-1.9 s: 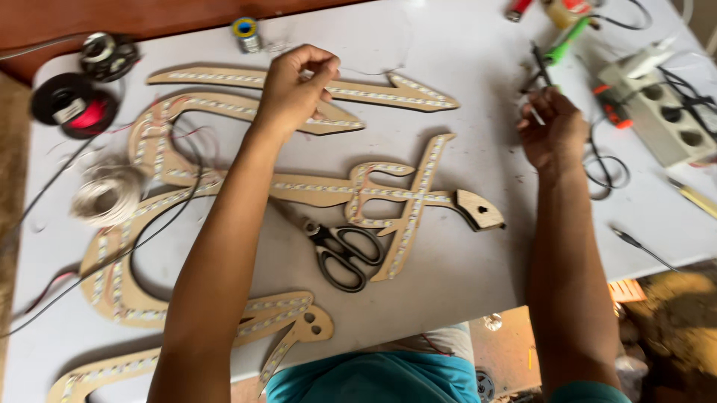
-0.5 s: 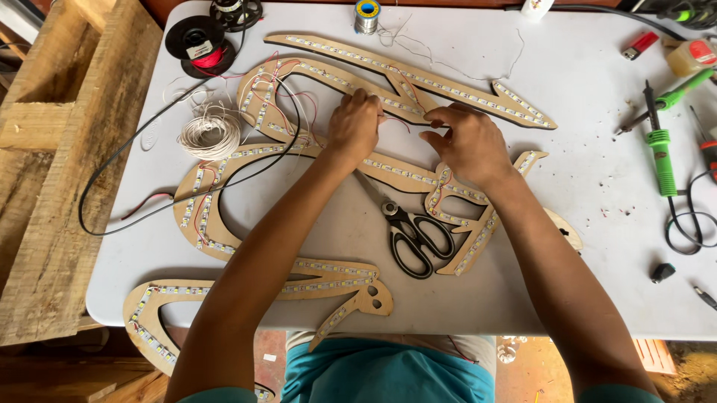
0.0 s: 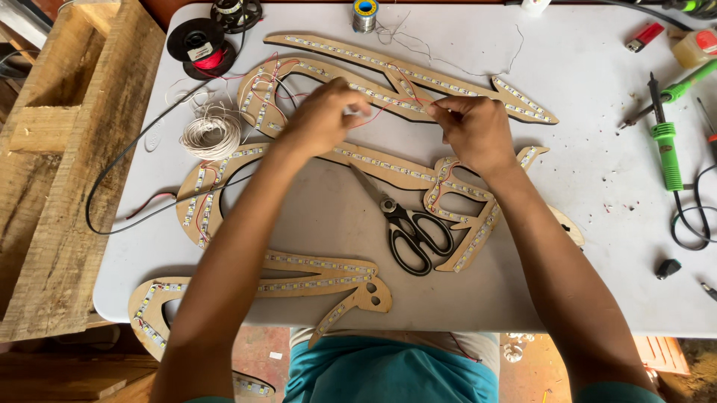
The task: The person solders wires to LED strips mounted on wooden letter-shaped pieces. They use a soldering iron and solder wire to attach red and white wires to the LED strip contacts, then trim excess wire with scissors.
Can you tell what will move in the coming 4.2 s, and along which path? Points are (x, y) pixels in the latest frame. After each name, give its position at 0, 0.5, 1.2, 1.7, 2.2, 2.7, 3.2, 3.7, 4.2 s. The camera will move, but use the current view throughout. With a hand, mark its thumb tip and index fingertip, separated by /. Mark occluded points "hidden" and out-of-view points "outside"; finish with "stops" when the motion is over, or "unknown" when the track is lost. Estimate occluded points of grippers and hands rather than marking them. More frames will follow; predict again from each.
thin red wire: (372, 116) (360, 125) (460, 91) (407, 118) (375, 105) (374, 103) (389, 110) stops
coil of thin white wire: (211, 137) (211, 137) (218, 132) (255, 127) (281, 121) (278, 122) (281, 121) stops
left hand: (359, 120)/(364, 114) (283, 158)/(302, 166) (395, 125)/(399, 123) (530, 86)/(533, 89) (548, 109)/(549, 108) (540, 113)/(549, 112) (546, 114)/(552, 111) (549, 108)/(554, 112) (550, 113)/(552, 117)
right hand: (431, 112)/(426, 114) (397, 127)/(385, 128) (488, 100)/(492, 101) (548, 112)/(555, 102) (566, 113)/(574, 100) (550, 113)/(556, 107) (556, 112)/(557, 108) (560, 111)/(572, 104) (556, 113)/(576, 107)

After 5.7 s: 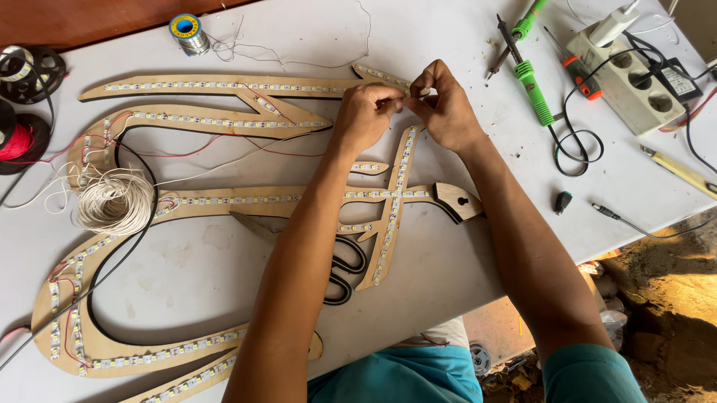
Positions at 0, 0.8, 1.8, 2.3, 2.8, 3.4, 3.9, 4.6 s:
green soldering iron with ribbed grip: (525, 75) (525, 75) (525, 75) (525, 73) (545, 47) (576, 39) (540, 57) (508, 76)
thin red wire: (244, 138) (249, 139) (238, 138) (259, 141) (254, 140) stops
left hand: (400, 101)/(407, 98) (399, 99)/(404, 99) (413, 81)/(413, 76) (404, 75)/(407, 76) (401, 80)/(403, 80) (399, 80)/(404, 81) (399, 76)/(400, 79) (403, 79)/(405, 83)
right hand: (408, 99)/(426, 89) (411, 99)/(414, 94) (436, 78)/(441, 86) (521, 92)/(545, 87) (541, 77)/(550, 68) (601, 33)/(613, 55) (565, 42)/(559, 59) (530, 62)/(534, 85)

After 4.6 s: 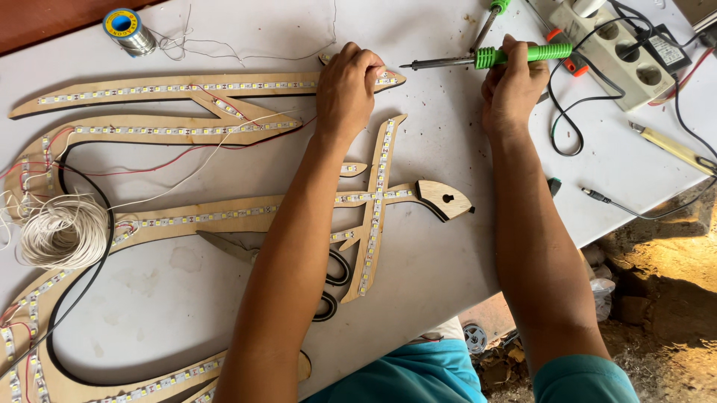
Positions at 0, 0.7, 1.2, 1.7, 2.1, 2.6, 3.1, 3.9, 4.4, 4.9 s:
thin red wire: (216, 147) (217, 145) (210, 151) (210, 145) (210, 147) (186, 150) (250, 169) stops
coil of thin white wire: (63, 231) (63, 231) (65, 237) (65, 232) (67, 231) (70, 230) (81, 223) stops
left hand: (375, 67)/(378, 70) (373, 68)/(376, 68) (361, 61)/(362, 59) (356, 125)/(350, 121) (373, 73)/(373, 76) (326, 3)/(323, 4) (378, 67)/(379, 69) (382, 74)/(379, 77) stops
right hand: (511, 39)/(517, 64) (509, 40)/(515, 64) (512, 40)/(517, 65) (511, 39)/(513, 59) (513, 39)/(516, 62) (512, 37)/(515, 60) (519, 39)/(521, 65) (507, 44)/(504, 57) stops

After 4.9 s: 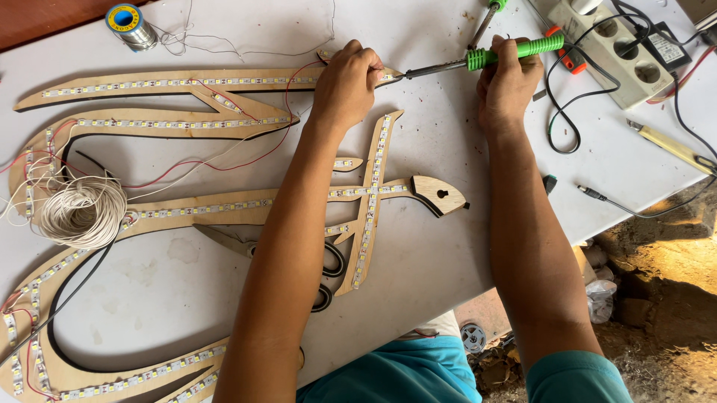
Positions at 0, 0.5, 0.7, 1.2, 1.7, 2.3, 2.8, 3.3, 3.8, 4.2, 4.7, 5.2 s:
green soldering iron with ribbed grip: (479, 58) (479, 59) (478, 59) (479, 59) (479, 58) (480, 59) (488, 55) (515, 36) (514, 36) (514, 38) (510, 41) (509, 44)
right hand: (501, 41)/(498, 53) (501, 41)/(498, 53) (499, 42)/(498, 54) (499, 42)/(498, 53) (500, 41)/(499, 54) (501, 40)/(501, 55) (508, 39)/(515, 62) (543, 31)/(530, 43) (549, 39)/(523, 43) (537, 42)/(513, 45) (530, 44)/(506, 46) (484, 41)/(482, 37)

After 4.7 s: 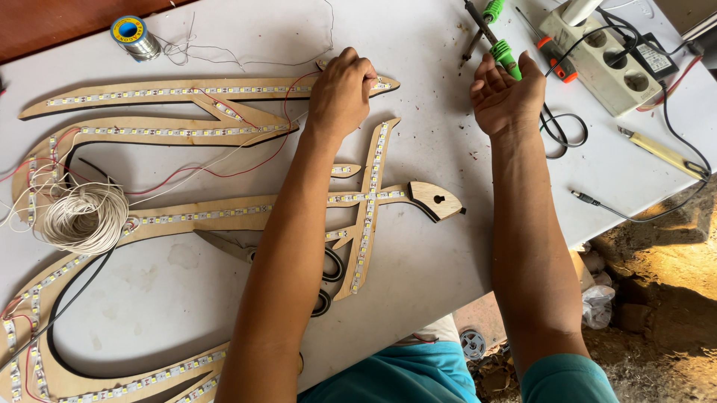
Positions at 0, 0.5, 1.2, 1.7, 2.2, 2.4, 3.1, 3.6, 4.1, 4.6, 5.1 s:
right hand: (521, 55)/(498, 57) (477, 52)/(475, 49) (397, 84)/(393, 83) (396, 84)/(391, 80) (393, 91)/(383, 85) (393, 91)/(383, 87) (386, 85)/(381, 84) (391, 92)/(383, 89) stops

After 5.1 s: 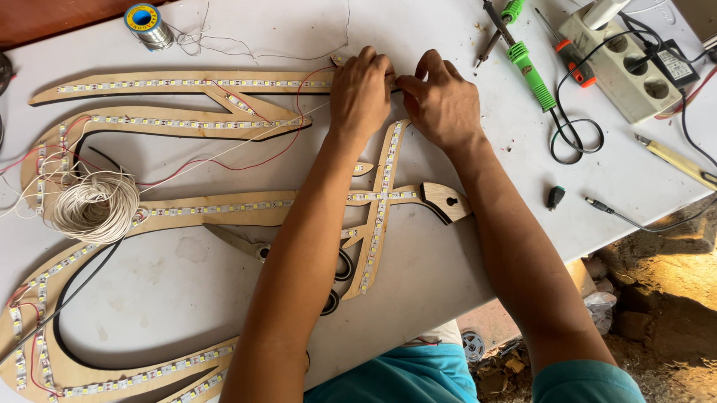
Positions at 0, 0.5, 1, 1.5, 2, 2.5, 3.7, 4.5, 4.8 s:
green soldering iron with ribbed grip: (520, 55) (520, 55) (520, 54) (525, 44) (565, 24) (547, 24) (479, 52) stops
right hand: (411, 90)/(399, 84) (427, 76)/(424, 58) (514, 70)/(539, 67) (527, 68)/(536, 66) (587, 7)/(599, 24) (572, 5)/(571, 34) (495, 30)/(496, 55) stops

